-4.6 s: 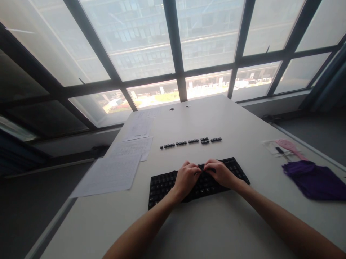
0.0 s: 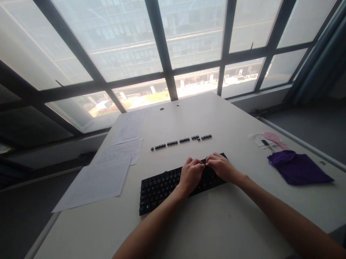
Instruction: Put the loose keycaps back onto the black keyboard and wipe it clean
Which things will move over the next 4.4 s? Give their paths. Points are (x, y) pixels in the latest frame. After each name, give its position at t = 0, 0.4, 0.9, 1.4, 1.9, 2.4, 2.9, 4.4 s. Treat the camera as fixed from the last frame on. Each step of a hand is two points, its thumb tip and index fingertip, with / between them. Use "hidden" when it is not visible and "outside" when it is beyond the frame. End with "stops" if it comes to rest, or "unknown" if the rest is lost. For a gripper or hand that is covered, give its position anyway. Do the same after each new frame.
black keycap: (198, 139) (198, 139) (198, 139) (199, 139) (209, 157) (211, 163) stops
black keycap: (203, 137) (203, 137) (203, 137) (202, 139) (213, 156) (215, 160) stops
left hand: (204, 166)/(206, 168) (205, 168)/(206, 171) (198, 138)/(199, 138) (199, 140)/(201, 142) (208, 157)/(209, 157) (210, 163)/(213, 164) (210, 163)/(212, 164) (211, 165)/(212, 168)
right hand: (209, 163)/(206, 168) (211, 165)/(207, 169) (206, 136)/(204, 137) (204, 138)/(202, 141) (215, 156)/(213, 157) (216, 161)/(215, 163) (217, 161)/(215, 164) (221, 160)/(215, 164)

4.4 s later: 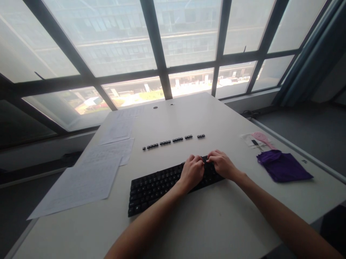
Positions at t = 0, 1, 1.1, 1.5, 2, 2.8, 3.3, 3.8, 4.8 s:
black keycap: (198, 137) (199, 136) (199, 136) (208, 152) (212, 160) stops
black keycap: (201, 136) (201, 135) (201, 135) (211, 148) (214, 157) stops
left hand: (204, 165)/(205, 168) (199, 137)/(199, 136) (199, 136)/(200, 137) (208, 153)/(207, 152) (212, 160)/(214, 161) stops
right hand: (213, 160)/(207, 164) (202, 136)/(200, 138) (202, 136)/(200, 139) (212, 148)/(211, 149) (214, 158)/(213, 160) stops

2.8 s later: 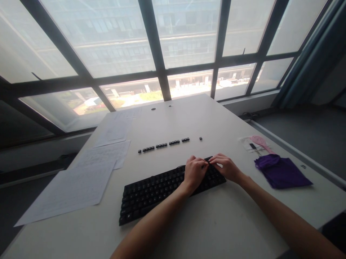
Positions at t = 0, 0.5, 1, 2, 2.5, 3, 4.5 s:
right hand: (212, 163)/(209, 166) (213, 163)/(208, 166) (213, 163)/(209, 166) (213, 163)/(209, 166) (212, 162)/(209, 166) (212, 162)/(209, 166) (200, 137)/(201, 136)

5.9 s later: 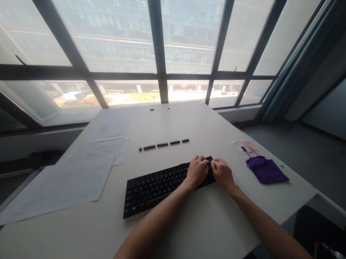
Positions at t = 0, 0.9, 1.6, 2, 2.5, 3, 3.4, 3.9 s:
black keycap: (141, 149) (141, 149) (132, 161) (128, 186) stops
black keycap: (145, 147) (145, 147) (138, 161) (138, 182) stops
left hand: (208, 164)/(209, 166) (140, 149)/(140, 145) (132, 160)/(133, 160) (129, 185)/(131, 184) (128, 187)/(130, 186) (129, 188)/(131, 188) (127, 190)/(134, 190) (127, 190)/(133, 189)
right hand: (213, 162)/(211, 165) (154, 150)/(153, 149) (139, 161)/(138, 162) (139, 182)/(136, 184) (140, 181)/(137, 184) (140, 184)/(137, 187) (146, 182)/(138, 189) (145, 182)/(139, 189)

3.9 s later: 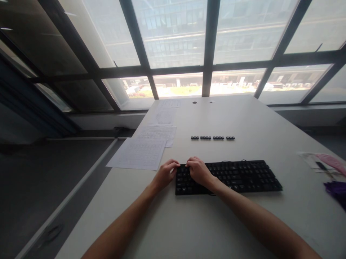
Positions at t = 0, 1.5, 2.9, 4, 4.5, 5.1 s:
black keycap: (192, 137) (190, 162) (191, 165) hidden hidden hidden
black keycap: (195, 137) (194, 161) (194, 165) hidden hidden hidden
black keycap: (198, 137) (198, 137) (198, 137) (198, 137) (198, 137) (198, 160)
black keycap: (202, 137) (202, 137) (202, 137) (202, 137) (201, 137) (203, 158)
left hand: (177, 168)/(181, 169) (190, 162)/(192, 161) (190, 167)/(193, 168) (184, 156)/(186, 155) (197, 138)/(198, 135) (199, 160)/(199, 159)
right hand: (191, 165)/(186, 170) (195, 160)/(194, 162) (193, 167)/(194, 171) (203, 158)/(199, 157) (202, 138)/(200, 138) (204, 158)/(203, 159)

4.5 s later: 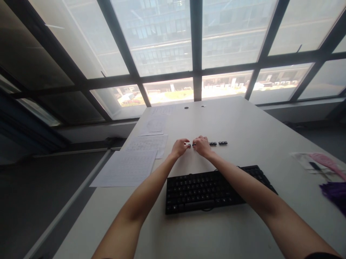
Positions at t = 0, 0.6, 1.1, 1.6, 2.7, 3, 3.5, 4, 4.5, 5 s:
black keycap: (190, 145) (190, 172) (190, 177) (191, 177) hidden hidden hidden hidden hidden hidden
black keycap: (194, 145) (195, 169) (196, 176) (196, 176) hidden hidden hidden hidden hidden hidden
black keycap: (197, 145) (197, 145) (197, 145) (197, 145) (197, 145) (197, 145) (194, 149) (200, 174) stops
black keycap: (199, 145) (199, 145) (199, 145) (199, 145) (199, 145) (199, 145) (197, 148) (204, 172) stops
left hand: (189, 146)/(191, 143) (190, 172)/(191, 171) (191, 177)/(192, 177) (190, 177)/(193, 177) (188, 172)/(190, 167) (193, 148)/(194, 144) (194, 148)/(196, 147) (199, 175)/(202, 174) (200, 175)/(203, 177) (200, 175)/(202, 179)
right hand: (194, 145)/(193, 146) (196, 168)/(195, 169) (197, 176)/(195, 178) (197, 176)/(195, 180) (204, 167)/(199, 166) (203, 144)/(201, 143) (198, 146)/(197, 149) (206, 172)/(204, 174) (205, 175)/(204, 178) (205, 174)/(204, 179)

